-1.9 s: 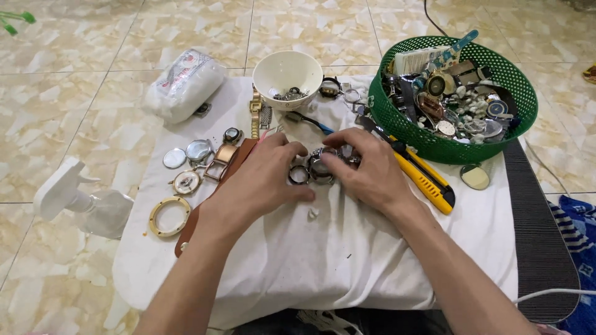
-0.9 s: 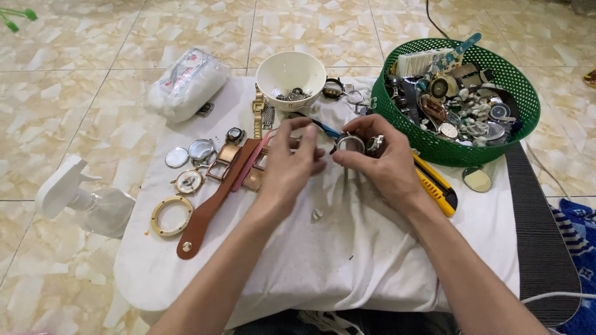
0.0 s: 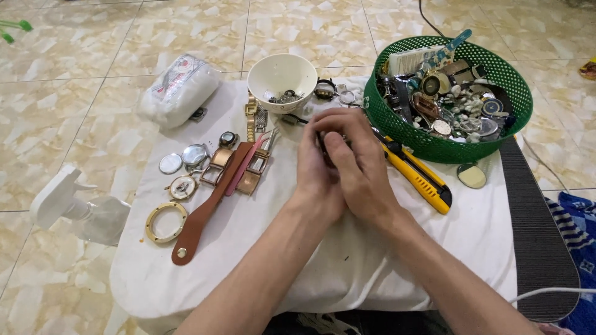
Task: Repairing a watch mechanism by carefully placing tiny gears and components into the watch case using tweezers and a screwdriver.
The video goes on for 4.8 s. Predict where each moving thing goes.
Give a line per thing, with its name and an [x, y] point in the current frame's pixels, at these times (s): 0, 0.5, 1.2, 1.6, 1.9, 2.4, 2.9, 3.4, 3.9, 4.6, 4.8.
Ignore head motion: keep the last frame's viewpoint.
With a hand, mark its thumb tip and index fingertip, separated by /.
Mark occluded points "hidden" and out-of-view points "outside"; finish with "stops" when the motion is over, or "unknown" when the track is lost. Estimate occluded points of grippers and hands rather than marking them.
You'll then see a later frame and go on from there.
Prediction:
silver watch with metal band: [330, 149] [370, 109] hidden hidden hidden hidden hidden hidden hidden hidden hidden
white bowl of small parts: [282, 82] [282, 82] [282, 82] [282, 82] [291, 83] [269, 85] [272, 83] [268, 88] stops
blue and black toothbrush: [294, 120] [294, 120] [294, 120] [294, 120] [329, 142] [333, 163] [334, 167] [346, 151] [358, 158] [368, 177] [368, 177]
yellow and black utility knife: [412, 171] [412, 171] [412, 171] [412, 171] [412, 171] [412, 171] [433, 174] [437, 177] stops
round gold watch dial: [324, 89] [324, 89] [324, 89] [324, 89] [324, 89] [324, 89] [324, 89] [326, 88] [327, 87] [352, 91] [359, 114]
left hand: [314, 109]/[331, 128] [371, 65]/[373, 85] [440, 121]/[441, 110] [324, 111]/[301, 47] [313, 110]/[261, 50] [290, 105]/[232, 49] [301, 96]/[229, 52] [331, 83]/[336, 65] [341, 112]/[334, 86] [347, 89]/[351, 85] [353, 106]/[358, 104]
right hand: [331, 135]/[311, 126] [393, 134]/[403, 119] [398, 151]/[384, 152] [335, 152]/[336, 130] [335, 148]/[334, 140] [339, 146]/[346, 140] [356, 146]/[350, 141] [349, 159]/[356, 152] [359, 162]/[363, 164] [373, 132]/[376, 106] [362, 125]/[366, 107]

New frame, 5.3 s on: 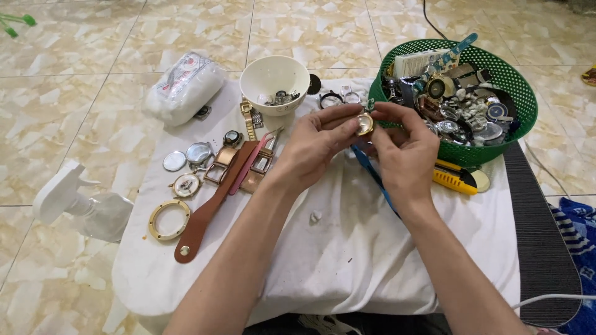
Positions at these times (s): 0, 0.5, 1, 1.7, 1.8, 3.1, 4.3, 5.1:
yellow and black utility knife: [446, 177] [446, 177] [446, 177] [446, 177] [446, 177] [446, 177] [437, 169] [399, 161]
black watch case ring: [331, 101] [331, 101] [331, 101] [331, 101] [331, 101] [328, 98] [325, 117] [324, 116]
left hand: [359, 121]/[358, 105] [360, 126]/[358, 99] [356, 128]/[358, 100] [357, 115]/[362, 109] [358, 111]/[364, 107] [332, 136]/[328, 125] [332, 126]/[328, 96] [332, 128]/[333, 97]
right hand: [372, 127]/[374, 106] [359, 137]/[369, 110] [356, 137]/[368, 106] [355, 134]/[362, 112] [360, 129]/[368, 109] [332, 109]/[329, 102] [356, 144]/[352, 138] [358, 127]/[351, 121]

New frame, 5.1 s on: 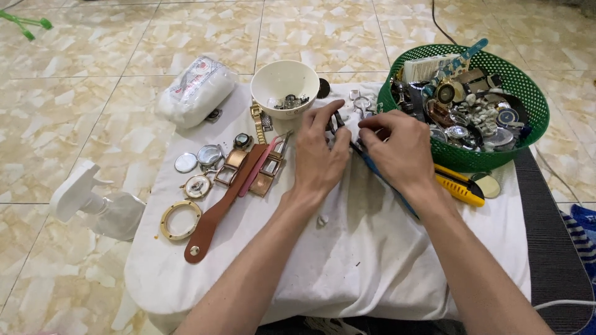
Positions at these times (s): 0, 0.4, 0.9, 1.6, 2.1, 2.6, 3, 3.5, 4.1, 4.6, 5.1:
yellow and black utility knife: [447, 181] [447, 181] [447, 181] [447, 181] [447, 181] [447, 181] [447, 181] [447, 181] [416, 163] [386, 152] [384, 152]
black watch case ring: [336, 120] [333, 117] [346, 112] [420, 107] hidden hidden hidden hidden hidden hidden hidden
small square watch movement: hidden hidden hidden [370, 116] [369, 117] [369, 117] [367, 112] [346, 124] [343, 124] [348, 125] [346, 128]
left hand: [341, 132]/[342, 101] [338, 125]/[336, 94] [353, 124]/[342, 89] [365, 155]/[348, 141] [354, 147]/[350, 128] [352, 144]/[351, 130] [384, 127]/[371, 103] [355, 129]/[349, 126] [348, 132]/[346, 125] [352, 134]/[344, 124] [352, 134]/[345, 123]
right hand: [366, 131]/[360, 125] [371, 130]/[358, 124] [364, 132]/[356, 104] [416, 110]/[416, 97] [378, 135]/[372, 124] [383, 121]/[380, 123] [382, 109]/[377, 110] [383, 110]/[374, 107] [391, 154]/[387, 141] [369, 148]/[369, 127] [372, 142]/[367, 122]

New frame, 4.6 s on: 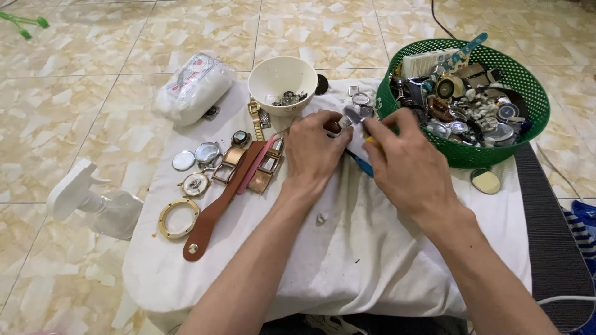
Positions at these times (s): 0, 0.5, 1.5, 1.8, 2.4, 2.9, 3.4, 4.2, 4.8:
yellow and black utility knife: [383, 149] [381, 149] [388, 168] stops
small square watch movement: [345, 122] [343, 125] [340, 117] [341, 117] [338, 117] [343, 115] [349, 118] [356, 115] hidden
small dark metal watch case back: [367, 112] [367, 112] hidden hidden [354, 129] [356, 117] [354, 116] [359, 113] [425, 108]
left hand: [350, 131]/[341, 121] [350, 131]/[342, 120] [346, 126]/[338, 114] [349, 126]/[340, 115] [343, 126]/[336, 111] [350, 125]/[343, 110] [353, 129]/[351, 107] [359, 128]/[354, 108] [336, 118]/[339, 109]
right hand: [366, 144]/[366, 124] [369, 138]/[364, 119] [365, 114]/[361, 105] [364, 111]/[355, 94] [362, 135]/[352, 120] [361, 119]/[357, 112] [364, 118]/[360, 113] [370, 115]/[364, 106] [417, 98]/[416, 95]

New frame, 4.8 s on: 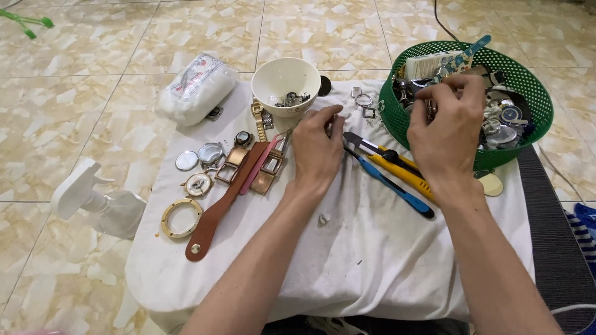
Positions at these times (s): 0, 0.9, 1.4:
left hand: [339, 118]/[343, 109] [337, 129]/[345, 124] [339, 131]/[345, 123]
right hand: [422, 98]/[420, 95] [371, 114]/[376, 112] [371, 113]/[369, 113]

